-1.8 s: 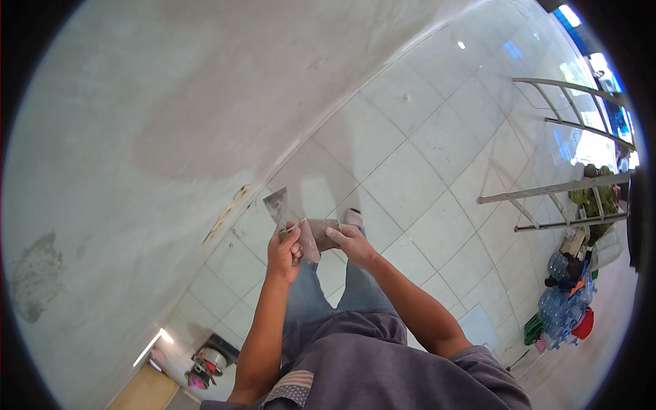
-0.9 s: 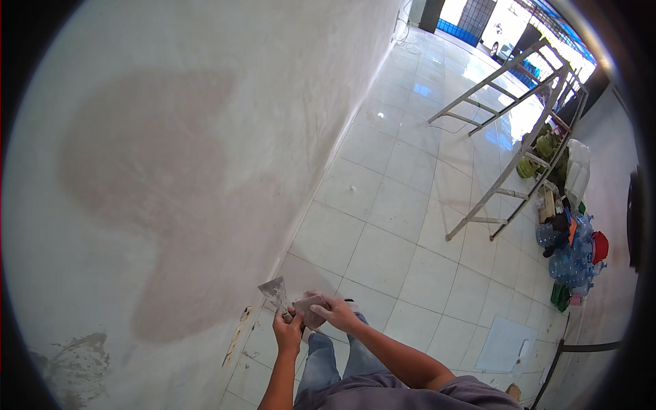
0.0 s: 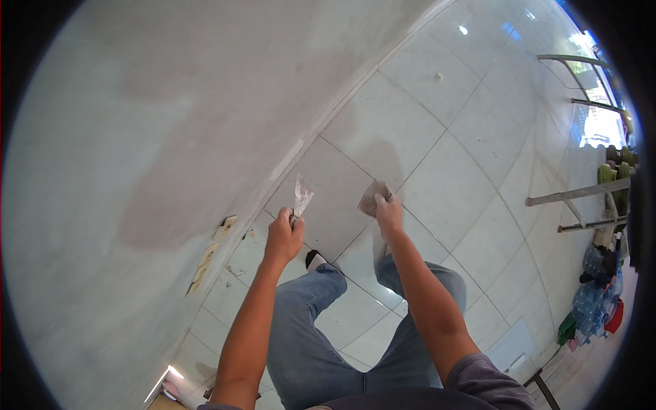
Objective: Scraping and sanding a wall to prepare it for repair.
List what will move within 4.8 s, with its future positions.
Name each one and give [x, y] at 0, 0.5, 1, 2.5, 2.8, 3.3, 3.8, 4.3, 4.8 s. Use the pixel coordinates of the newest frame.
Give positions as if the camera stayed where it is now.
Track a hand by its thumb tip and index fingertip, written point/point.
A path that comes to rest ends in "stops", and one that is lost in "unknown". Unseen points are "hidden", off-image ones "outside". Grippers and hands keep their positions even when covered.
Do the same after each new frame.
metal putty knife: [300, 202] [294, 164] [313, 119] [246, 194] [243, 197] [247, 188] [251, 189] [251, 195] [251, 195]
folded sandpaper: [373, 198] [357, 145] [351, 147] [276, 161] [295, 132] [288, 147] [276, 161] [273, 166] [275, 156]
left hand: [300, 219]/[295, 218] [292, 178]/[287, 174] [309, 128]/[305, 124] [244, 210]/[236, 203] [240, 214]/[235, 207] [241, 206]/[236, 199] [247, 204]/[241, 198] [244, 210]/[239, 204] [244, 212]/[240, 205]
right hand: [377, 194]/[378, 187] [361, 145]/[362, 136] [355, 146]/[355, 139] [273, 161]/[284, 147] [291, 136]/[304, 126] [281, 151]/[294, 141] [277, 162]/[289, 148] [273, 167]/[282, 150] [271, 167]/[281, 148]

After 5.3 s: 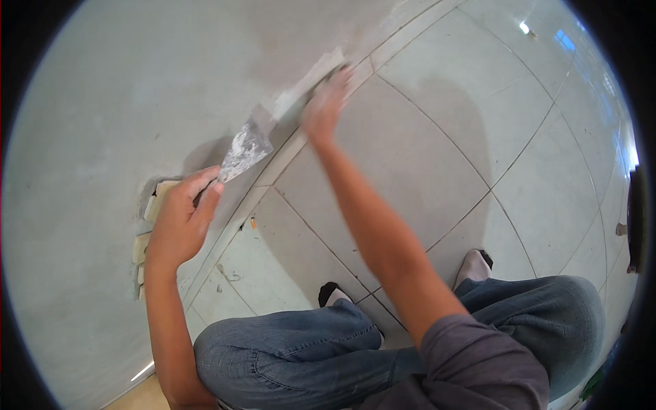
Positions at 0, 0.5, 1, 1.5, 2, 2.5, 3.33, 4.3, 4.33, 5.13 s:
metal putty knife: [240, 158] [275, 123] [309, 91] [289, 108] [307, 84] [274, 131] [332, 76] [339, 82] [338, 83] [296, 113]
folded sandpaper: [331, 79] [341, 65] [347, 66] [343, 69] [342, 66] [327, 91] [356, 63] [386, 92] [387, 93] [390, 107]
left hand: [218, 188]/[217, 176] [268, 144]/[262, 135] [302, 110]/[292, 103] [285, 136]/[276, 126] [296, 109]/[288, 102] [264, 155]/[258, 148] [326, 99]/[317, 94] [331, 110]/[321, 105] [333, 109]/[323, 104] [293, 146]/[283, 137]
right hand: [315, 91]/[339, 72] [340, 69]/[355, 51] [351, 74]/[356, 55] [349, 78]/[349, 58] [348, 76]/[349, 55] [328, 95]/[336, 72] [367, 71]/[354, 66] [394, 99]/[379, 99] [394, 98]/[380, 96] [406, 114]/[393, 106]

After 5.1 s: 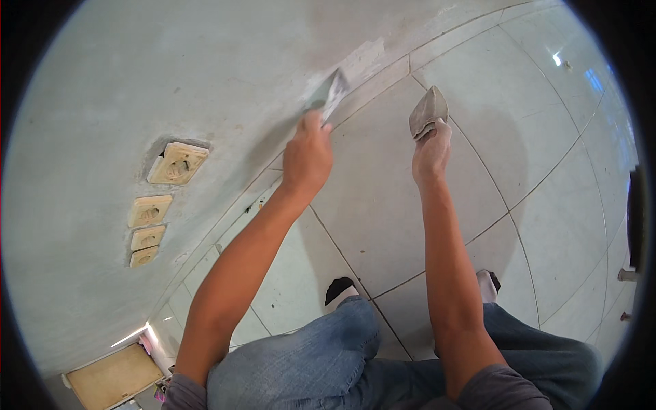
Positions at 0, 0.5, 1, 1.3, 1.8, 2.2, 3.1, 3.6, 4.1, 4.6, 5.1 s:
metal putty knife: [332, 99] [321, 112] [297, 142] [298, 138] [306, 131] [311, 115] [302, 123] [342, 85] [349, 73] [312, 133] [281, 165]
folded sandpaper: [427, 112] [418, 129] [399, 145] [401, 143] [406, 153] [400, 151] [416, 151] [428, 144] [432, 151] [431, 121] [353, 68]
left hand: [324, 132]/[315, 122] [308, 144]/[302, 132] [293, 169]/[286, 160] [291, 165]/[285, 156] [298, 160]/[293, 150] [302, 145]/[297, 135] [299, 150]/[292, 140] [336, 108]/[327, 99] [345, 101]/[335, 93] [306, 160]/[301, 152] [281, 194]/[282, 188]
right hand: [442, 121]/[430, 112] [433, 137]/[423, 126] [416, 149]/[406, 137] [415, 149]/[406, 137] [421, 156]/[411, 144] [419, 155]/[408, 146] [429, 157]/[419, 147] [441, 154]/[430, 141] [446, 162]/[433, 149] [438, 127]/[423, 118] [345, 78]/[372, 59]

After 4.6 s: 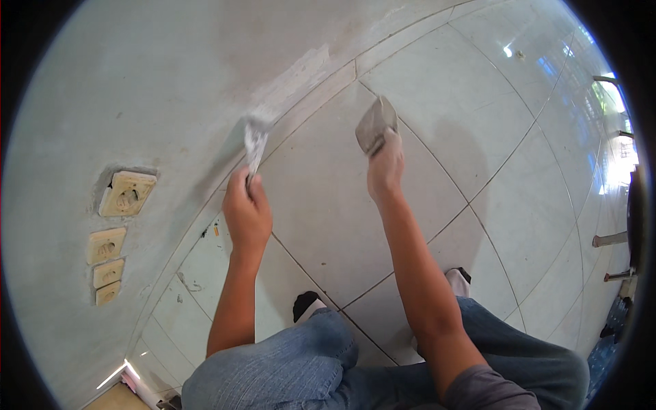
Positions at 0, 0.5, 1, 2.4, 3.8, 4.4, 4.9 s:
metal putty knife: [254, 150] [227, 186] [234, 190] [249, 195] [263, 191] [262, 195] [267, 187]
folded sandpaper: [375, 124] [293, 79] [347, 41] [312, 72] [339, 56] [281, 62] [327, 70]
left hand: [250, 178]/[245, 171] [230, 216]/[230, 210] [239, 219]/[239, 214] [250, 224]/[252, 220] [262, 220]/[263, 217] [263, 222]/[264, 219] [266, 218]/[268, 213]
right hand: [383, 129]/[367, 122] [284, 90]/[312, 68] [322, 49]/[349, 44] [303, 72]/[326, 66] [313, 55]/[344, 54] [263, 83]/[310, 53] [299, 69]/[338, 61]

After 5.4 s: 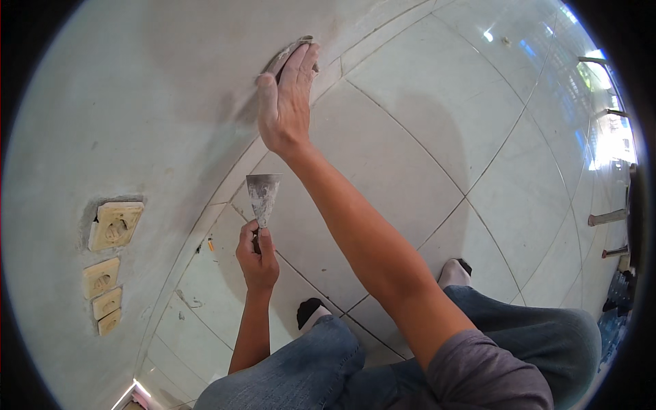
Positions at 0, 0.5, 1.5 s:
folded sandpaper: [288, 58] [315, 65] [324, 26]
right hand: [266, 76]/[313, 47] [283, 70]/[326, 51] [307, 37]/[339, 23]

